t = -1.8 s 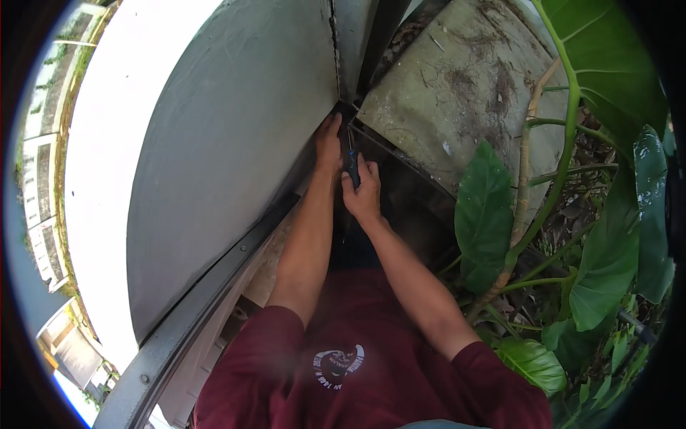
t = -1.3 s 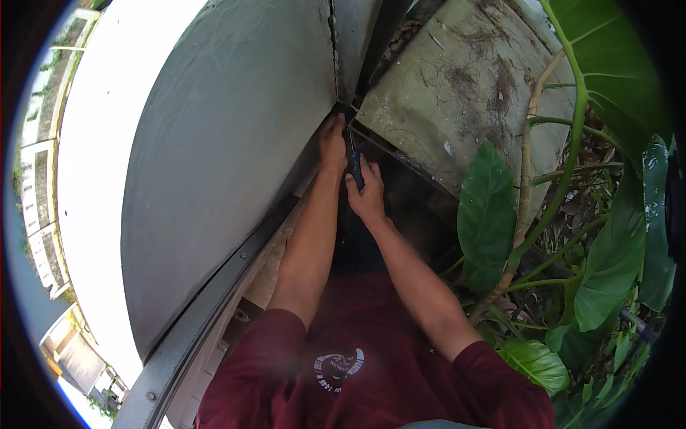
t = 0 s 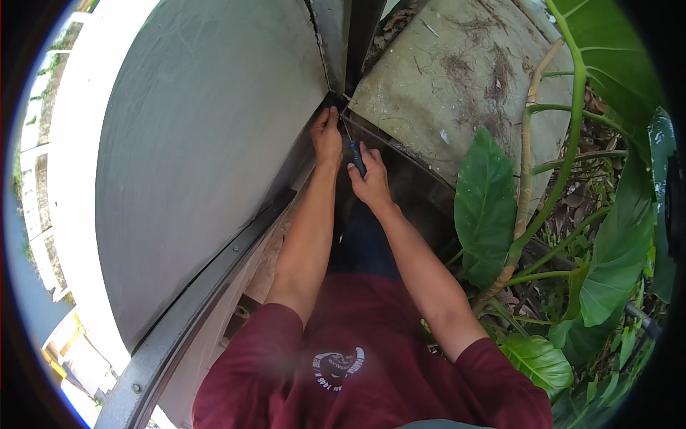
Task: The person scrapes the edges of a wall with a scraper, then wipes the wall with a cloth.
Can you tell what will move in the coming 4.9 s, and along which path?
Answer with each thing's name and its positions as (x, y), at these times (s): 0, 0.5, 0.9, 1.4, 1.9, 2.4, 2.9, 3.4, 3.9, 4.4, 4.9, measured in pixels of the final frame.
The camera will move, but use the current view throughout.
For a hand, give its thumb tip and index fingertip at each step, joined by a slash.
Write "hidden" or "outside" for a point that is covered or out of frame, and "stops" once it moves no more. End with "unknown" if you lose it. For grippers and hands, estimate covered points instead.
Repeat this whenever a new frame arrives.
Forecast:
scraper with blue and black handle: (355, 150) (360, 148) (360, 147) (362, 148) (356, 150) (355, 169) (343, 198) (330, 195) (344, 171) (342, 155) (324, 166)
small dark cloth: (333, 103) (332, 106) (332, 105) (332, 106) (331, 107) (331, 113) (340, 133) (338, 131) (339, 131) (332, 112) (332, 107)
left hand: (336, 108)/(331, 107) (337, 111)/(336, 107) (337, 111)/(342, 108) (335, 111)/(337, 108) (331, 111)/(337, 110) (335, 121)/(332, 127) (335, 127)/(329, 137) (323, 125)/(322, 130) (331, 131)/(318, 129) (339, 119)/(337, 116) (333, 124)/(328, 110)
right hand: (353, 166)/(362, 143) (357, 162)/(365, 141) (359, 160)/(366, 141) (360, 164)/(369, 145) (355, 165)/(364, 146) (347, 181)/(357, 171) (339, 204)/(338, 203) (326, 186)/(321, 191) (347, 164)/(336, 173) (341, 151)/(331, 157) (335, 138)/(321, 146)

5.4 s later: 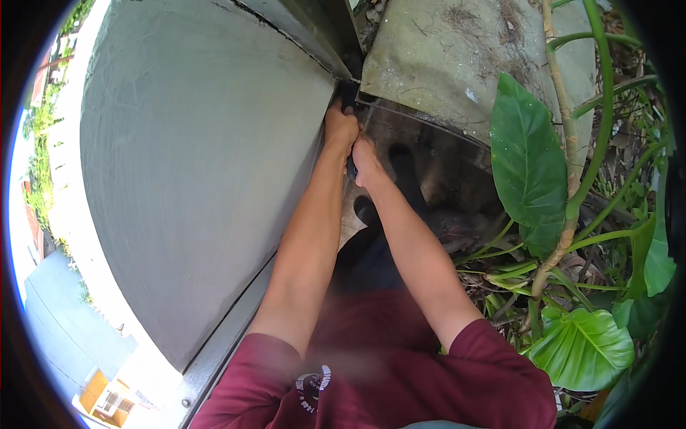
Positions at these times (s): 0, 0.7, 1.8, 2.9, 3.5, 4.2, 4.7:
left hand: (352, 109)/(342, 97) (346, 108)/(341, 101) (356, 111)/(353, 106) (374, 107)/(368, 96) (369, 101)/(368, 86) (365, 99)/(368, 92) (368, 100)/(368, 93)
right hand: (356, 122)/(343, 136) (353, 128)/(341, 135) (358, 127)/(351, 137) (384, 120)/(380, 122) (398, 110)/(394, 92) (389, 113)/(385, 96) (384, 112)/(380, 96)

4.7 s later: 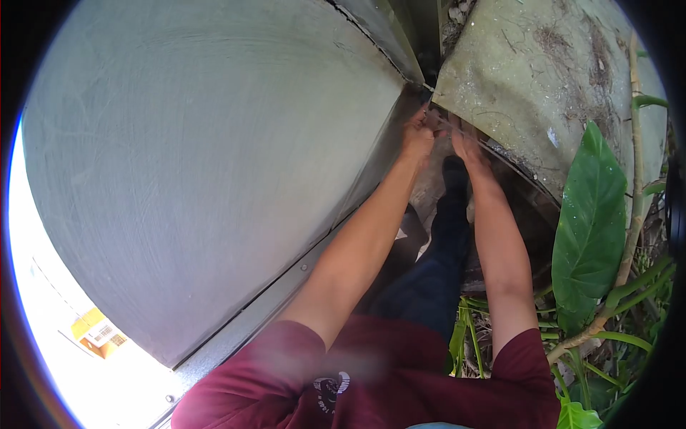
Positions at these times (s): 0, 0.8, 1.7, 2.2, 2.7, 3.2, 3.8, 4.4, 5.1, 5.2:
left hand: (437, 111)/(438, 102) (438, 108)/(441, 103) (438, 121)/(436, 104) (441, 115)/(436, 104) (440, 110)/(435, 101) (434, 111)/(436, 108) (435, 112)/(439, 110) (427, 114)/(426, 110) (419, 103)/(413, 95) (420, 103)/(414, 95)
right hand: (450, 125)/(449, 106) (453, 119)/(453, 107) (454, 124)/(455, 106) (449, 120)/(457, 108) (449, 117)/(457, 101) (451, 112)/(454, 106) (452, 118)/(454, 115) (442, 125)/(443, 120) (418, 125)/(421, 119) (421, 123)/(422, 119)

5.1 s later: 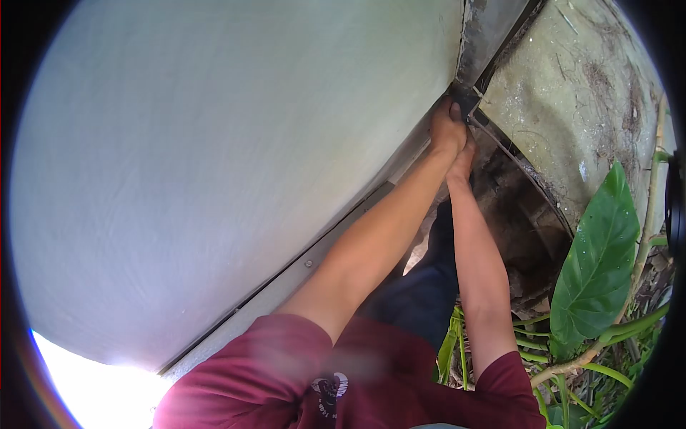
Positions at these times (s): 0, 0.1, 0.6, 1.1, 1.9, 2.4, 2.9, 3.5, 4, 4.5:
left hand: (454, 104)/(447, 94) (455, 104)/(448, 94) (469, 126)/(451, 107) (470, 124)/(446, 100) (469, 116)/(453, 94) (469, 121)/(456, 95) (469, 126)/(455, 99) (464, 134)/(451, 107) (466, 132)/(452, 100) (480, 144)/(464, 109)
right hand: (447, 126)/(449, 120) (450, 125)/(451, 120) (449, 133)/(448, 131) (452, 129)/(447, 127) (451, 125)/(449, 124) (456, 125)/(453, 118) (452, 128)/(450, 120) (447, 132)/(440, 131) (441, 129)/(437, 126) (468, 131)/(471, 120)

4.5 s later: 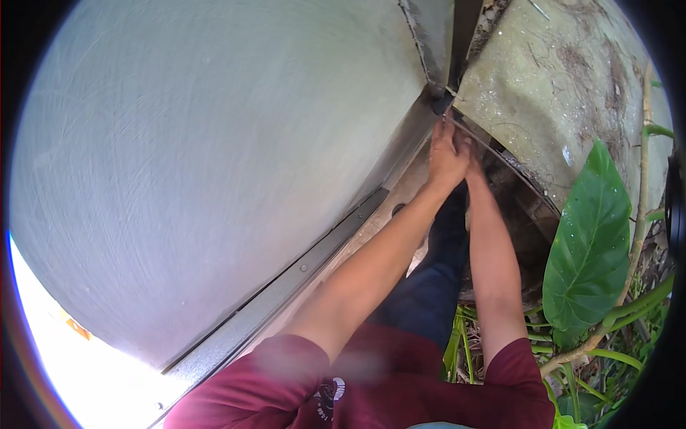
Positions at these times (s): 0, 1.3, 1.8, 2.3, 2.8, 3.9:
scraper with blue and black handle: hidden hidden (437, 176) (449, 168) hidden (406, 268)
small dark cloth: (442, 105) (439, 110) (443, 108) (442, 103) (442, 103) (426, 194)
left hand: (463, 142)/(445, 110) (454, 136)/(445, 120) (439, 110)/(434, 110) (438, 100)/(438, 102) (431, 95)/(437, 97) (406, 191)/(414, 189)
right hand: (452, 131)/(455, 120) (448, 130)/(449, 128) (441, 129)/(436, 136) (443, 123)/(441, 119) (441, 123)/(440, 121) (413, 218)/(408, 225)

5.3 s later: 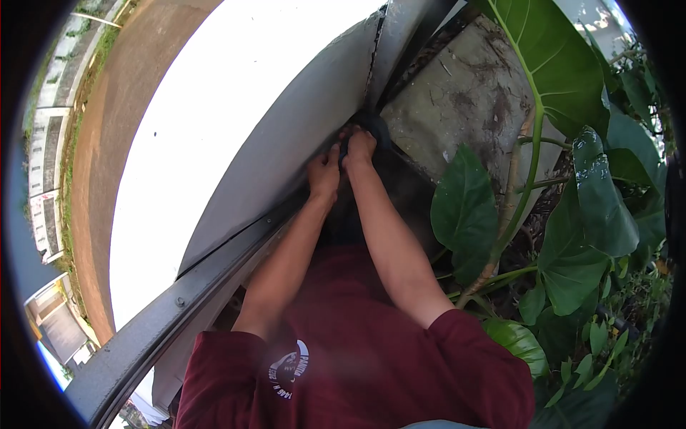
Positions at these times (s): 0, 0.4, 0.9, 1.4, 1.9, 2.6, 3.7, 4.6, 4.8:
scraper with blue and black handle: (344, 153) (351, 144) (354, 142) (357, 145) (392, 169) (400, 121) (390, 102) (383, 88) (383, 88)
small dark cloth: (371, 125) (371, 122) (368, 115) (379, 97) (384, 109) (372, 133) (375, 135) hidden hidden
left hand: (334, 144)/(341, 151) (343, 140)/(339, 147) (343, 143)/(340, 147) (328, 167)/(343, 158) (362, 110)/(381, 113) (377, 120)/(379, 118) (386, 149)/(402, 149) stops
right hand: (356, 126)/(351, 125) (359, 120)/(352, 120) (363, 118)/(355, 116) (370, 109)/(358, 108) (385, 135)/(378, 139) (395, 121)/(400, 126) (386, 113)/(389, 120) (382, 111)/(385, 116) (381, 111)/(384, 116)

